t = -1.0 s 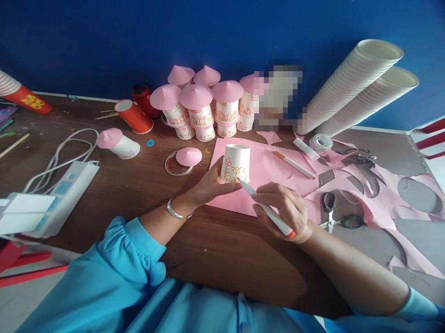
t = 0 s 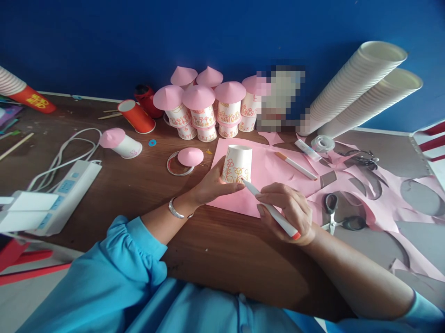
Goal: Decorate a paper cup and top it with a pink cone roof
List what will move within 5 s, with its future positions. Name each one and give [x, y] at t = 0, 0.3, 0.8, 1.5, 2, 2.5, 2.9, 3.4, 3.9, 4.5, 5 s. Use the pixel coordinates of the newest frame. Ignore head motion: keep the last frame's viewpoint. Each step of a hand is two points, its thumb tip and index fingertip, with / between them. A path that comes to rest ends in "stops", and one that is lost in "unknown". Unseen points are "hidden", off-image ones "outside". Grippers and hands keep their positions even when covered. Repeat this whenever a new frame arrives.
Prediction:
white marker with red end: [272, 210] [269, 211] [268, 210] [279, 176] [273, 165] [275, 167] [272, 165] [271, 191] [268, 209] [265, 209] [259, 209]
left hand: [248, 186]/[242, 164] [249, 188]/[241, 165] [250, 189]/[242, 164] [247, 187]/[245, 163] [241, 189]/[249, 165] [244, 187]/[245, 161] [247, 199]/[247, 165] [246, 184]/[243, 161] [246, 185]/[240, 159] [248, 188]/[239, 161] [253, 191]/[239, 163]
right hand: [261, 203]/[255, 201] [258, 204]/[252, 203] [257, 203]/[251, 200] [258, 191]/[267, 170] [248, 191]/[264, 160] [247, 190]/[266, 161] [247, 188]/[262, 160] [260, 199]/[258, 189] [258, 207]/[248, 200] [253, 205]/[244, 199] [253, 207]/[240, 200]

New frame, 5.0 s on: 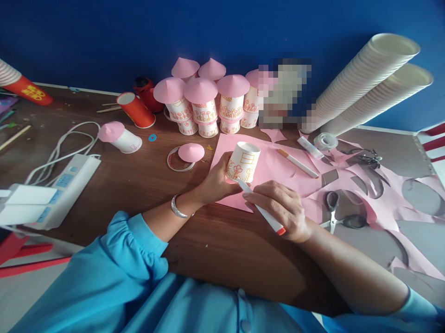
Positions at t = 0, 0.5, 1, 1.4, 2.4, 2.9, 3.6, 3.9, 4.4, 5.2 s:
white paper cup with flower drawings: [244, 162] [244, 162] [241, 160] [241, 160] [239, 158] [238, 157] [237, 156] [237, 154] [237, 153] [235, 151]
white marker with red end: [261, 206] [261, 205] [266, 213] [267, 210] [267, 208] [268, 207] [269, 204] stops
left hand: [255, 187]/[241, 159] [254, 187]/[241, 159] [251, 185]/[240, 158] [250, 184]/[239, 158] [249, 180]/[239, 156] [248, 178]/[240, 157] [248, 177]/[243, 158] [244, 175]/[244, 160] [240, 172]/[247, 155] [237, 170]/[244, 157]
right hand: [255, 204]/[242, 196] [253, 203]/[243, 195] [257, 206]/[248, 203] [257, 204]/[249, 201] [257, 201]/[249, 197] [257, 201]/[250, 198] [257, 198]/[252, 195] [258, 198]/[252, 195] [261, 197]/[256, 194] [260, 197]/[255, 196]

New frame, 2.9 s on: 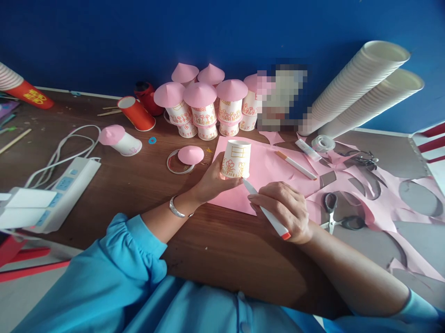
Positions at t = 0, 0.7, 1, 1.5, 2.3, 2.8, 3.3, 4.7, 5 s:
white marker with red end: [266, 209] [268, 206] [268, 206] [273, 205] [270, 205] [269, 204] [287, 187] [268, 199] [273, 207]
left hand: [247, 180]/[238, 159] [247, 179]/[242, 160] [243, 177]/[243, 162] [239, 174]/[246, 157] [236, 173]/[243, 159] [237, 170]/[239, 157] [237, 172]/[244, 164] [251, 186]/[242, 163] [251, 186]/[242, 163]
right hand: [256, 203]/[249, 200] [256, 200]/[250, 197] [257, 200]/[250, 197] [260, 199]/[254, 196] [258, 199]/[254, 198] [258, 199]/[253, 197] [266, 194]/[264, 179] [250, 209]/[251, 189] [257, 210]/[250, 191]

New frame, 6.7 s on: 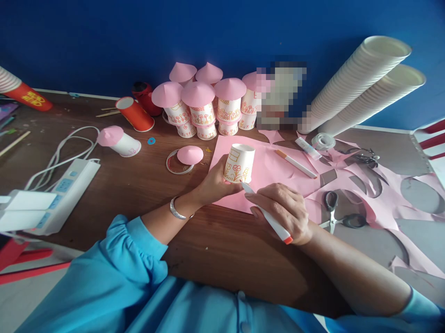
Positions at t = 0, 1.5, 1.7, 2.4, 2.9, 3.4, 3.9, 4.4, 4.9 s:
white paper cup with flower drawings: [240, 163] [244, 168] [244, 167] [236, 159] [231, 154] [235, 158] [239, 163] [245, 173] [245, 170]
white marker with red end: [267, 213] [261, 211] [260, 215] [272, 201] [273, 197] [275, 211] [277, 167] [273, 167] [271, 168]
left hand: [251, 188]/[240, 163] [254, 195]/[242, 165] [253, 194]/[243, 164] [250, 180]/[239, 158] [238, 173]/[240, 157] [237, 176]/[242, 159] [235, 181]/[247, 166] [237, 194]/[255, 175] [245, 195]/[248, 164]
right hand: [254, 205]/[246, 198] [247, 204]/[241, 195] [247, 210]/[236, 202] [260, 201]/[252, 186] [262, 198]/[253, 186] [258, 206]/[252, 197] [247, 189]/[273, 154] [247, 193]/[264, 159] [248, 189]/[265, 159]

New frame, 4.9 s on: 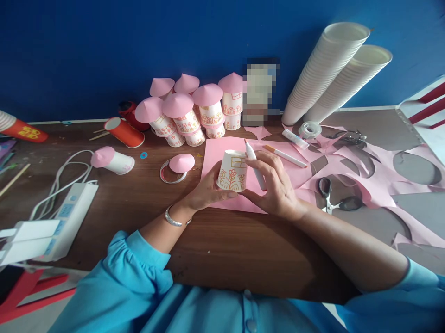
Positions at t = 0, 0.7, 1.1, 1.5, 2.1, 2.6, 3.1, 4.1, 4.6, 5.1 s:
white paper cup with flower drawings: [232, 171] [220, 159] [220, 159] [220, 157] [222, 161] [226, 166] [236, 173] [238, 168] [234, 170] [234, 170]
white marker with red end: [255, 166] [259, 168] [261, 167] [266, 189] [265, 180] [262, 174] [260, 167] [258, 161] [264, 160] [256, 164]
left hand: [236, 195]/[236, 164] [221, 177]/[229, 160] [218, 176]/[228, 161] [218, 175]/[224, 160] [227, 179]/[230, 161] [241, 189]/[227, 161] [251, 193]/[233, 163] [220, 175]/[219, 157] [208, 168]/[209, 153] [212, 163]/[215, 152]
right hand: [239, 189]/[245, 158] [243, 187]/[252, 158] [248, 182]/[253, 157] [253, 191]/[247, 175] [252, 184]/[244, 171] [242, 188]/[245, 166] [238, 190]/[247, 155] [246, 178]/[246, 154] [253, 170]/[251, 154] [250, 173]/[243, 158]

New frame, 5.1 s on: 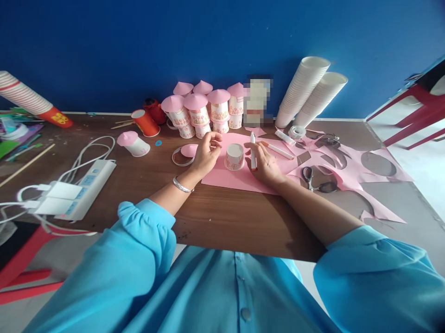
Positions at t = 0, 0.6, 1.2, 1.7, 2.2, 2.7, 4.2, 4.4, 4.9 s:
white marker with red end: [253, 151] [261, 152] [259, 154] [258, 152] [252, 154] [260, 149] [245, 174] [243, 170] [243, 175]
red marker cap: hidden hidden hidden hidden hidden [216, 163] [225, 158] [227, 160] [230, 168]
left hand: [218, 149]/[221, 139] [216, 165]/[218, 158] [233, 171]/[230, 146] [237, 166]/[233, 153] [237, 169]/[234, 153] [222, 168]/[222, 162] [225, 153]/[222, 158] [227, 156]/[224, 160] [232, 167]/[229, 167]
right hand: [248, 159]/[242, 146] [256, 161]/[250, 147] [249, 167]/[248, 149] [241, 170]/[248, 145] [239, 171]/[242, 148] [245, 165]/[250, 144] [244, 176]/[238, 166] [243, 173]/[237, 164] [241, 176]/[235, 172]

